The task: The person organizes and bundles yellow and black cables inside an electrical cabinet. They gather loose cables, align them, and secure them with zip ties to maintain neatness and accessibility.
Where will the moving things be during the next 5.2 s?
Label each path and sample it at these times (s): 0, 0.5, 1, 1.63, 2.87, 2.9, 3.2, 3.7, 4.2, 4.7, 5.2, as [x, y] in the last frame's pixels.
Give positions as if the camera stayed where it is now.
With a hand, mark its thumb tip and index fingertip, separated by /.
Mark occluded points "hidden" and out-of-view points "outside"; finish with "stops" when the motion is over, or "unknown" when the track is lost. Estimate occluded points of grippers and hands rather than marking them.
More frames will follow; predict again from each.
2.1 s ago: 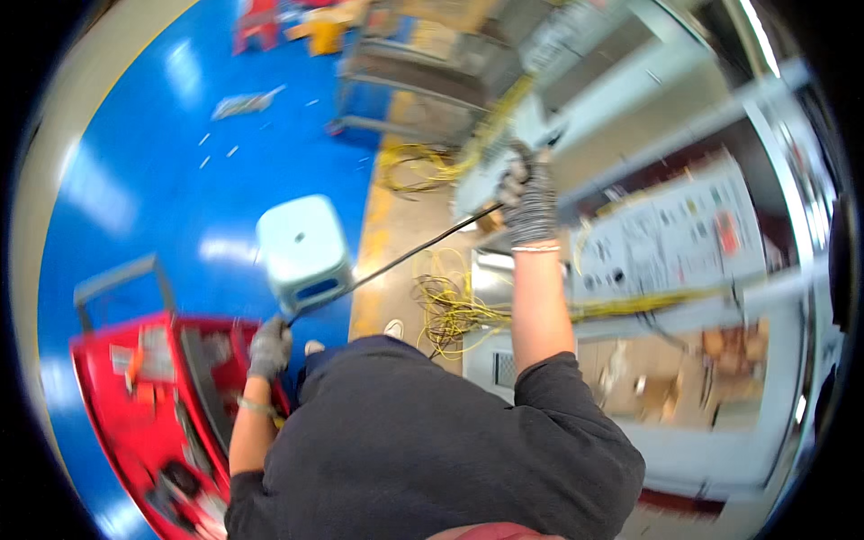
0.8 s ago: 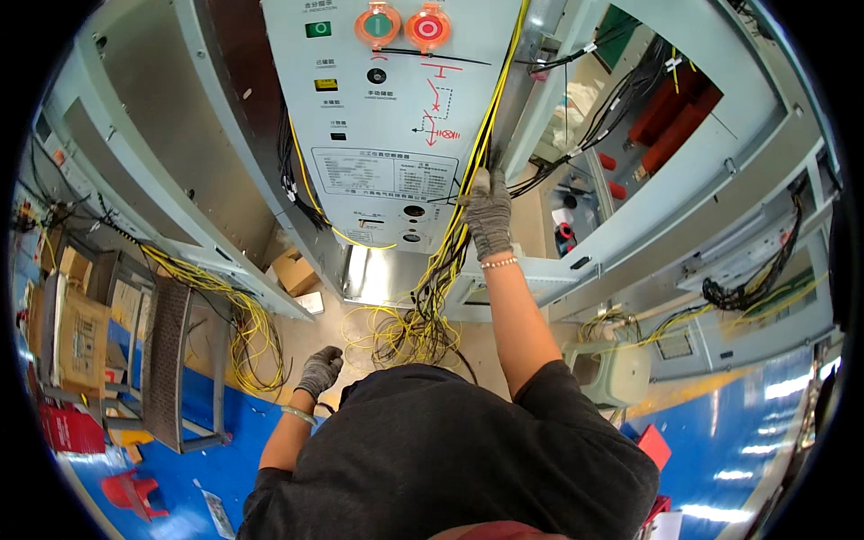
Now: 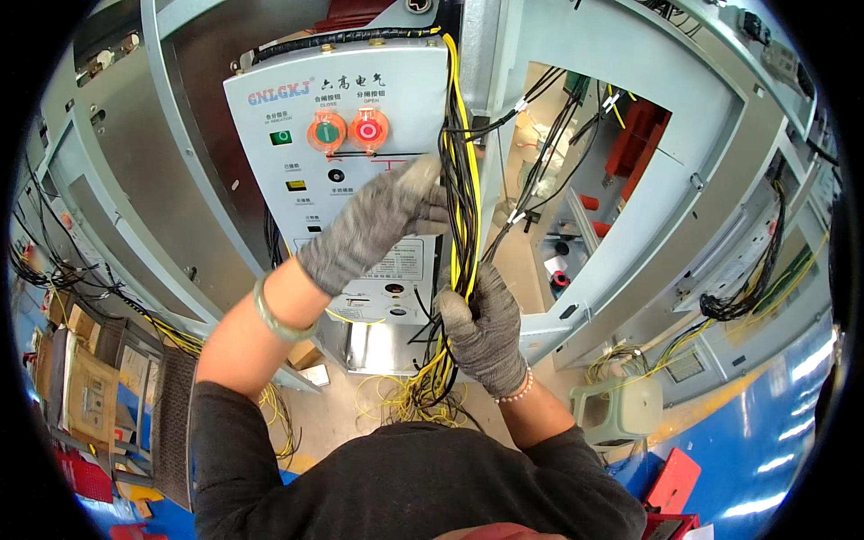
yellow wire bundle: [466, 229] [443, 241] [448, 236] [353, 190] [361, 258] [354, 258] [357, 252] [363, 246] [377, 242] [411, 206] [346, 172]
thin black wire bundle: [456, 223] [433, 241] [440, 248] [378, 209] [352, 251] [361, 284] [345, 238] [348, 238] [366, 228] [402, 198] [370, 208]
black spiral cable wrap: [459, 385] [476, 347] [525, 298] [537, 296] [405, 301] [403, 302] [405, 297] [427, 296] [432, 297] [452, 277] [486, 272]
grey cabinet door with window opening: [574, 196] [575, 198] [561, 194] [555, 186] [567, 200] stops
left hand: [436, 160]/[459, 174] [456, 157]/[464, 173] [465, 172]/[464, 175] [432, 28]/[441, 57] [433, 130]/[414, 136] [436, 129]/[411, 136] [428, 114]/[409, 109] [435, 104]/[412, 100] [434, 112]/[409, 102] [458, 61]/[453, 96] [436, 13]/[420, 28]
right hand: [443, 293]/[452, 279] [462, 284]/[472, 260] [563, 122]/[564, 116] [559, 112]/[553, 115] [439, 138]/[430, 144] [439, 139]/[430, 144] [447, 125]/[444, 120] [443, 125]/[449, 119] [456, 126]/[448, 112] [459, 122]/[456, 100] [479, 123]/[458, 123]

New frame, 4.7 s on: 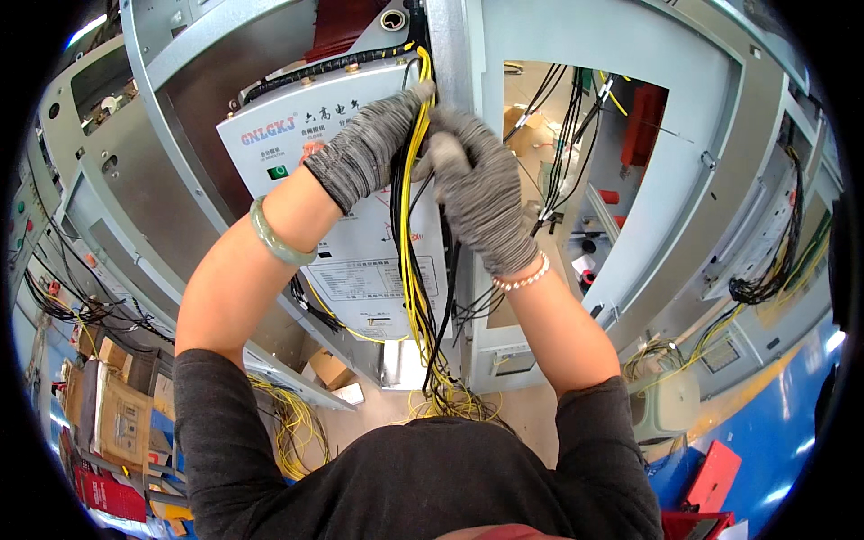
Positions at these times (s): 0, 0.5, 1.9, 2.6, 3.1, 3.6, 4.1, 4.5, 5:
yellow wire bundle: [406, 229] [337, 204] [385, 249] [377, 357] [272, 352] [415, 239] [372, 222] [367, 220] [393, 234]
thin black wire bundle: [397, 223] [370, 234] [378, 261] [389, 338] [283, 315] [429, 251] [357, 226] [352, 225] [369, 229]
black spiral cable wrap: [448, 297] [483, 289] [426, 365] [463, 426] [550, 390] [462, 306] [447, 316] [414, 271] [434, 292]
left hand: [432, 79]/[437, 113] [399, 35]/[388, 52] [393, 148]/[399, 162] [389, 397]/[385, 402] [258, 415]/[254, 412] [402, 419]/[394, 401] [345, 100]/[331, 101] [349, 104]/[342, 97] [353, 99]/[350, 104]
right hand: [436, 141]/[433, 119] [457, 139]/[440, 141] [392, 287]/[404, 287] [485, 389]/[484, 389] [675, 292]/[681, 289] [480, 190]/[473, 199] [372, 131]/[377, 139] [354, 135]/[368, 132] [374, 145]/[385, 156]

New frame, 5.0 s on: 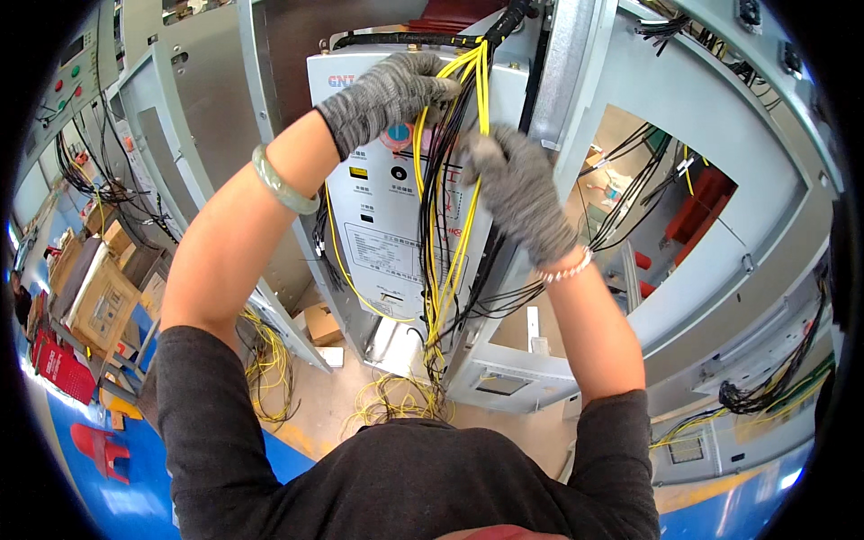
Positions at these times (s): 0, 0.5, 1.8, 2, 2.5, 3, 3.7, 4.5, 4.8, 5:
yellow wire bundle: [452, 229] [385, 242] [364, 292] [334, 292] [304, 310] [300, 346] [198, 365] [352, 400] [225, 401] [99, 394]
thin black wire bundle: [431, 216] [419, 242] [419, 242] [397, 275] [384, 297] [382, 301] [533, 331] [574, 392] [571, 358] [588, 347]
black spiral cable wrap: [473, 297] hidden [401, 442] [441, 367] [422, 452] [413, 393] [449, 425] [443, 464] [466, 483] [473, 472]
left hand: [460, 88]/[453, 91] [436, 150]/[428, 171] [301, 407]/[304, 415] [276, 403]/[283, 412] [273, 425]/[264, 421] [271, 428]/[273, 431] [203, 394]/[207, 397] [317, 434]/[323, 441] [213, 445]/[212, 446] [101, 420]/[104, 425]
right hand: [469, 140]/[472, 154] [357, 327]/[364, 324] [403, 223]/[419, 230] [421, 229]/[433, 225] [374, 248]/[379, 227] [360, 318]/[356, 312] [504, 365]/[500, 374] [530, 446]/[533, 447] [539, 410]/[537, 417] [568, 391]/[565, 402]

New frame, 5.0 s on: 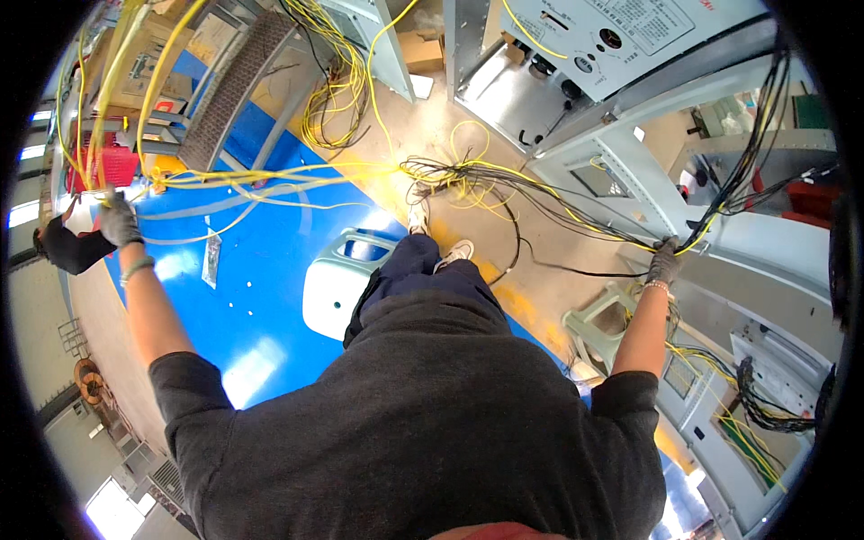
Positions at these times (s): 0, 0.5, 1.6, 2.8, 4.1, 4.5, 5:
yellow wire bundle: [115, 155] [107, 141] [235, 118] [108, 91] outside outside outside
thin black wire bundle: [715, 209] [738, 268] [685, 26] stops
black spiral cable wrap: [540, 262] [511, 244] [511, 254] stops
left hand: [115, 187]/[119, 191] [139, 162]/[136, 160] [230, 154]/[235, 160] [107, 170]/[106, 165] outside unknown
right hand: [672, 235]/[661, 243] [698, 289]/[695, 293] [463, 278]/[464, 276] [584, 373]/[594, 370] [352, 100]/[369, 96] [386, 127]/[401, 121] [407, 141]/[420, 137]

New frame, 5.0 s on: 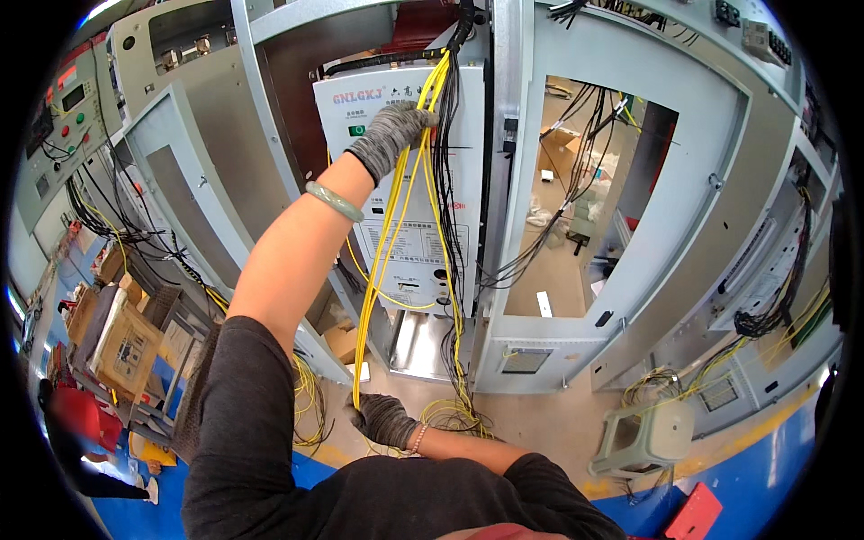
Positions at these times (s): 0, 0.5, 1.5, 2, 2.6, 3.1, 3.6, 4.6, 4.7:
yellow wire bundle: [382, 250] [335, 313] [197, 449] [278, 471] [299, 481] [279, 412] [230, 394] [236, 507] [242, 508]
thin black wire bundle: [452, 229] [452, 229] [452, 229] [543, 452] [466, 465] stops
black spiral cable wrap: [500, 461] [500, 461] [500, 461] [493, 479] [611, 492] [534, 499] [458, 494] hidden hidden
left hand: [439, 116]/[437, 119] [333, 379]/[332, 376] [116, 382]/[124, 399] [125, 310]/[134, 318] [142, 313]/[149, 319] [127, 316]/[131, 319] [207, 414]/[216, 429] [97, 331]/[100, 339] [98, 326]/[98, 334]
right hand: [349, 410]/[357, 406] [407, 436]/[414, 422] [356, 496]/[360, 487] [631, 476]/[639, 469] [622, 496]/[630, 487] [611, 531]/[627, 513] [485, 503]/[493, 495] [667, 515]/[667, 512] [658, 530]/[672, 523]

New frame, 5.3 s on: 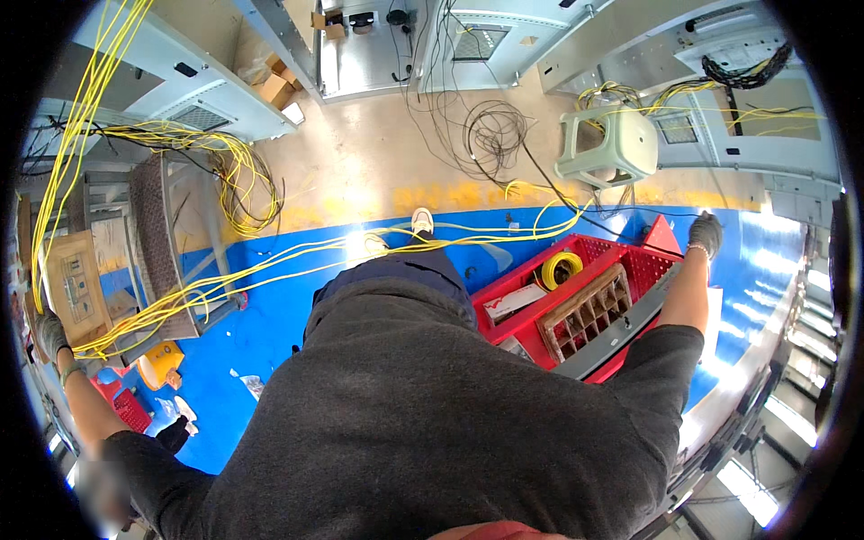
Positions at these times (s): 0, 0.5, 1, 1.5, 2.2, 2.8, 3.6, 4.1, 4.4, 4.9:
yellow wire bundle: [121, 327] [53, 272] [102, 243] [305, 80] [327, 169] [216, 323] outside outside outside hidden
thin black wire bundle: [479, 132] [479, 132] [479, 132] [479, 132] [479, 132] [479, 132] [479, 132] [479, 132] [479, 132] outside
black spiral cable wrap: [553, 189] [633, 231] [554, 219] [302, 66] hidden hidden hidden outside outside outside
left hand: [43, 314]/[40, 320] [43, 332]/[41, 336] [91, 323]/[95, 320] [282, 297]/[278, 295] [295, 293]/[290, 288] [192, 430]/[191, 432] [300, 218]/[291, 211] outside unknown
right hand: [698, 207]/[700, 212] [776, 190]/[777, 192] [571, 157]/[568, 153] outside outside [381, 33]/[383, 30] [358, 53]/[380, 50] outside unknown

